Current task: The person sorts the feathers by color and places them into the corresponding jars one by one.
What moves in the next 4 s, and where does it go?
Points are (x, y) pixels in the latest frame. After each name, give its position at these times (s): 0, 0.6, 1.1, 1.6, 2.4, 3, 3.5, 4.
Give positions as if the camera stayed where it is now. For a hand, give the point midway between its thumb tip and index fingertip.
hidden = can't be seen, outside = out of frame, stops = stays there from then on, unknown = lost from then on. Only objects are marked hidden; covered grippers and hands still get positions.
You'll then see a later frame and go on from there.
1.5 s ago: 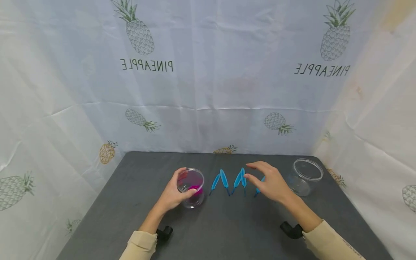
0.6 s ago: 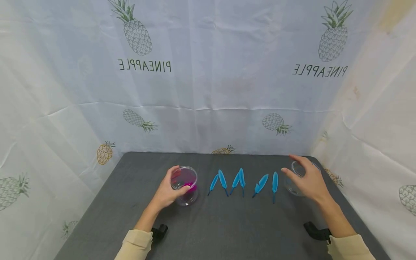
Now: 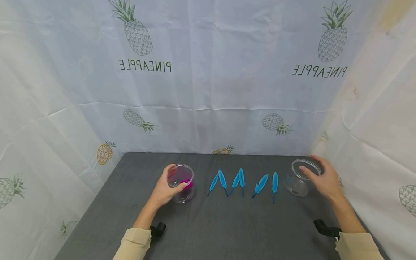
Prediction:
clear jar with pink feathers: (181, 183) (176, 181) (175, 180) (175, 179) (174, 173) stops
clear plastic jar: (301, 178) (301, 178) (302, 178) (302, 181) (299, 185) stops
left hand: (179, 176) (173, 173) (172, 172) (171, 171) (169, 165) (164, 159) (188, 164) (208, 167)
right hand: (310, 162) (314, 168) (313, 171) (312, 175) (308, 180) stops

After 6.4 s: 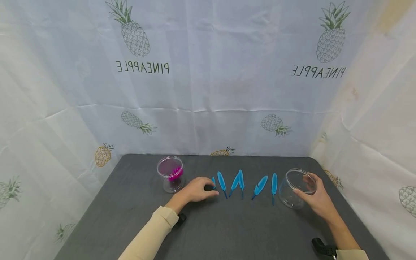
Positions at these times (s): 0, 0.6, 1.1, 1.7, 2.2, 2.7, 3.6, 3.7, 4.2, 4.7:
clear plastic jar: (296, 188) (297, 188) (296, 188) (297, 188) (297, 188) (296, 189) (291, 196) stops
blue feather: (213, 183) (214, 180) (219, 176) (229, 174) (243, 169) (253, 166) (265, 169) (268, 171) (279, 178) (283, 187)
left hand: (216, 192) (216, 179) (219, 173) (229, 169) (243, 165) (251, 161) (264, 165) (267, 166) (280, 171) (286, 182)
right hand: (306, 182) (306, 182) (306, 182) (306, 183) (306, 183) (305, 184) (299, 191) stops

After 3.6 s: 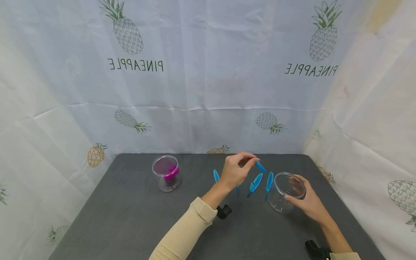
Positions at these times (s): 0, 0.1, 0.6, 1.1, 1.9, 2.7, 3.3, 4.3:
clear plastic jar: (286, 192) (286, 192) (286, 193) (286, 193) (287, 192) (295, 191) stops
blue feather: (260, 166) (263, 168) (274, 173) (278, 183) (285, 196) stops
left hand: (259, 162) (262, 163) (275, 168) (281, 178) (277, 185) (274, 194) (272, 200) (276, 200)
right hand: (293, 188) (293, 188) (293, 188) (293, 188) (293, 188) (302, 186) stops

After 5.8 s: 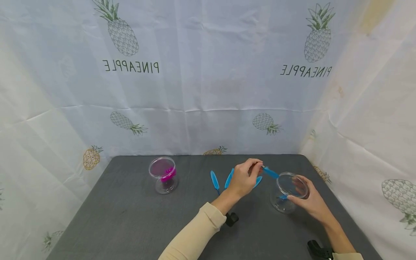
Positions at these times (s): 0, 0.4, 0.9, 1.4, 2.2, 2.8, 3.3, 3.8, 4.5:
clear plastic jar: (289, 192) (287, 194) (283, 194) stops
blue feather: (270, 173) (273, 174) (277, 178) (277, 190) (275, 200) stops
blue feather: (257, 182) (257, 182) (257, 182) (257, 182) (257, 182) (257, 182) (257, 182) (254, 183) (246, 180)
left hand: (264, 167) (267, 167) (273, 172) (279, 182) (272, 184) (258, 181) (255, 186) (254, 195) (250, 197)
right hand: (296, 188) (294, 189) (290, 190) stops

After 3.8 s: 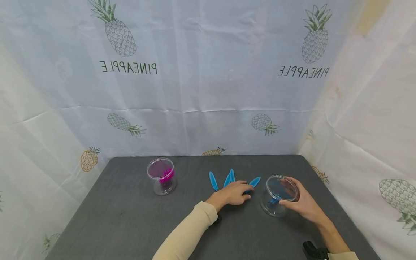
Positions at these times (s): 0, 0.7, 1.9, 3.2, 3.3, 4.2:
blue feather: (253, 184) (244, 181) (244, 181) (251, 181) (253, 178) (271, 177)
left hand: (253, 196) (248, 197) (254, 191) (256, 170) (256, 168) (269, 169)

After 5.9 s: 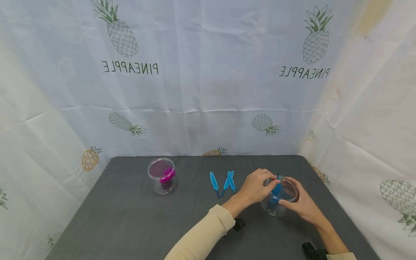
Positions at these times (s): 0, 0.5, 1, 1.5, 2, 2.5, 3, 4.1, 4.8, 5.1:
blue feather: (232, 183) (232, 183) (232, 183) (232, 183) (232, 183) (232, 183) hidden hidden (242, 184) (248, 180)
left hand: (280, 184) (278, 189) (264, 181) (248, 179) (239, 187) (237, 192) unknown

